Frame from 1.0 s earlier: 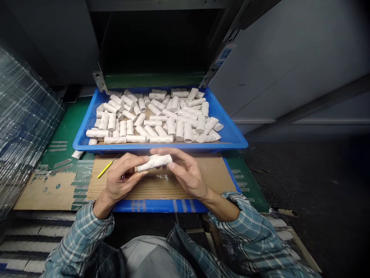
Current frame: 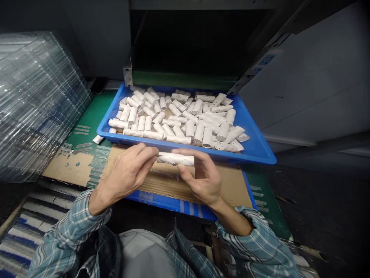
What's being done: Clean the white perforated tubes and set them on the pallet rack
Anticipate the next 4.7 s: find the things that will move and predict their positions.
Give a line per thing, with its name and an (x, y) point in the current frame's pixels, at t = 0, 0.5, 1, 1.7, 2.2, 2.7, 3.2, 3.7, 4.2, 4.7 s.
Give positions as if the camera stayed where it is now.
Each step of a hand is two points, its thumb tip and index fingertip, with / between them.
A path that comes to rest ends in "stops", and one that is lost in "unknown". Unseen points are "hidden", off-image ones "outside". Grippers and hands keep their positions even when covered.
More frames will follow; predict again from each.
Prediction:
white perforated tube: (176, 159) (175, 164) (175, 163) (174, 166) (171, 162) (170, 163) (170, 164) (171, 167) (168, 173) (167, 175)
pink-handled craft knife: hidden (112, 167) (112, 166) (148, 170) (142, 171) (138, 173) (139, 172) (148, 167) (109, 167) (107, 168)
left hand: (154, 157)/(157, 158) (169, 170)/(158, 157) (168, 169)/(157, 156) (167, 169)/(165, 158) (156, 167)/(162, 149) (156, 167)/(159, 153) (156, 167)/(159, 155) (151, 166)/(150, 174) (170, 180)/(155, 167) (166, 181)/(153, 171)
right hand: (177, 166)/(181, 152) (173, 171)/(177, 156) (173, 171)/(177, 157) (176, 173)/(178, 159) (176, 170)/(179, 148) (173, 171)/(180, 145) (173, 170)/(179, 146) (169, 172)/(167, 158) (171, 179)/(161, 162) (170, 179)/(161, 164)

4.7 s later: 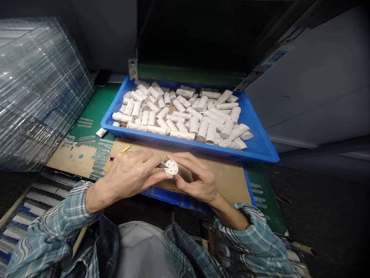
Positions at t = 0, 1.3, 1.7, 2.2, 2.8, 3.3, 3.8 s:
pink-handled craft knife: (113, 159) (116, 167) (154, 169) hidden hidden hidden (113, 176)
left hand: (171, 173)/(157, 163) (169, 173)/(156, 171) (170, 174)/(171, 160) (163, 171)/(172, 156) (164, 169)/(171, 159) (163, 168)/(170, 160) (165, 169)/(164, 160)
right hand: (173, 172)/(166, 156) (171, 170)/(172, 159) (171, 174)/(171, 159) (171, 169)/(176, 157) stops

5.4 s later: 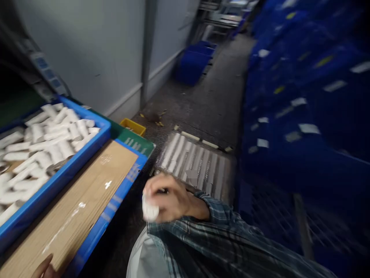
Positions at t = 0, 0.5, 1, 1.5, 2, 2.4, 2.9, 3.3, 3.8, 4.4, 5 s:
white perforated tube: (150, 208) (191, 147) (187, 147) hidden hidden hidden hidden hidden hidden hidden hidden
white perforated tube: hidden hidden hidden hidden outside outside outside outside outside outside (12, 232)
right hand: (142, 219)/(140, 205) (186, 154)/(189, 150) (181, 151)/(183, 148) (20, 148)/(13, 145) outside outside outside outside outside (1, 248)/outside (23, 236)/outside

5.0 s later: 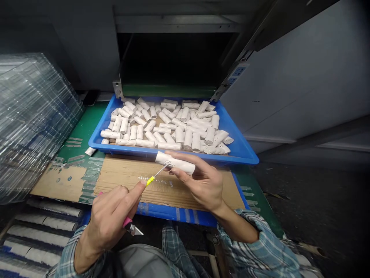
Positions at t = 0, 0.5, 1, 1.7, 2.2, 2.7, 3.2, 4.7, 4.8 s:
white perforated tube: (175, 163) (172, 162) (167, 165) (169, 168) (165, 169) (172, 168) (172, 170) (161, 174) (161, 174)
pink-handled craft knife: (128, 223) (136, 224) (126, 230) (131, 221) (137, 204) (104, 209) (118, 180) (130, 189) (130, 190)
yellow-handled needle pick: (149, 182) (150, 180) (129, 208) (131, 208) (139, 194) (108, 193) (122, 170) stops
left hand: (134, 196)/(145, 183) (139, 205)/(146, 181) (142, 197)/(153, 185) (144, 191)/(156, 186) (148, 187)/(157, 179) (120, 184)/(119, 176) (125, 171)/(126, 165) (151, 181)/(151, 167) (150, 182)/(150, 166)
right hand: (171, 169)/(171, 155) (170, 167)/(169, 154) (166, 171)/(163, 158) (168, 173)/(165, 160) (164, 174)/(161, 161) (172, 174)/(168, 162) (174, 175)/(169, 161) (180, 172)/(162, 162) (173, 175)/(160, 164)

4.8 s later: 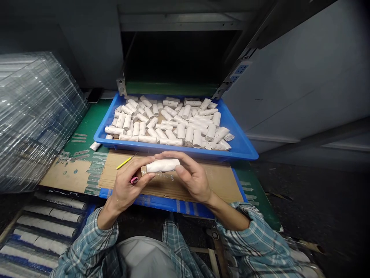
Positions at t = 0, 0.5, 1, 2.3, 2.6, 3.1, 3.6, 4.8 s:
white perforated tube: (163, 165) (160, 168) (164, 169) (160, 172) (161, 170) (161, 172) (159, 173) (158, 175)
pink-handled craft knife: (134, 180) (134, 175) (136, 170) (147, 180) (145, 174) (149, 181) (146, 177) (105, 172)
left hand: (153, 173)/(153, 159) (147, 179)/(144, 168) (143, 169)/(146, 163) (158, 180)/(147, 183) (158, 182)/(146, 176) (159, 181)/(152, 184) (163, 181)/(152, 168) (160, 180)/(141, 176)
right hand: (175, 165)/(162, 155) (161, 175)/(157, 163) (164, 173)/(158, 163) (162, 175)/(158, 164) (162, 174)/(159, 163) (163, 173)/(162, 165) (156, 181)/(153, 165) (160, 179)/(155, 169)

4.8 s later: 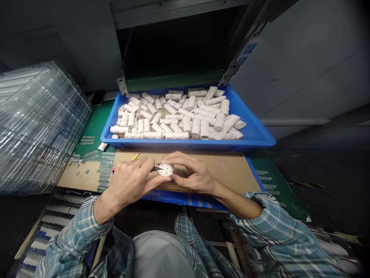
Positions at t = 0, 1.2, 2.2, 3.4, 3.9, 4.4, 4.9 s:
white perforated tube: (165, 170) (174, 168) (173, 167) (170, 168) (168, 169) (169, 169) (174, 171)
pink-handled craft knife: (114, 171) hidden hidden hidden hidden (147, 170) (152, 192)
left hand: (168, 174)/(149, 172) (163, 173)/(169, 161) (162, 172)/(170, 161) (159, 172)/(164, 161) (158, 172)/(164, 162) (157, 170)/(162, 161) (170, 193)/(174, 183)
right hand: (168, 174)/(162, 164) (170, 169)/(174, 160) (170, 167)/(173, 159) (171, 173)/(164, 159) (171, 172)/(163, 159) (171, 174)/(164, 161) (173, 176)/(167, 161)

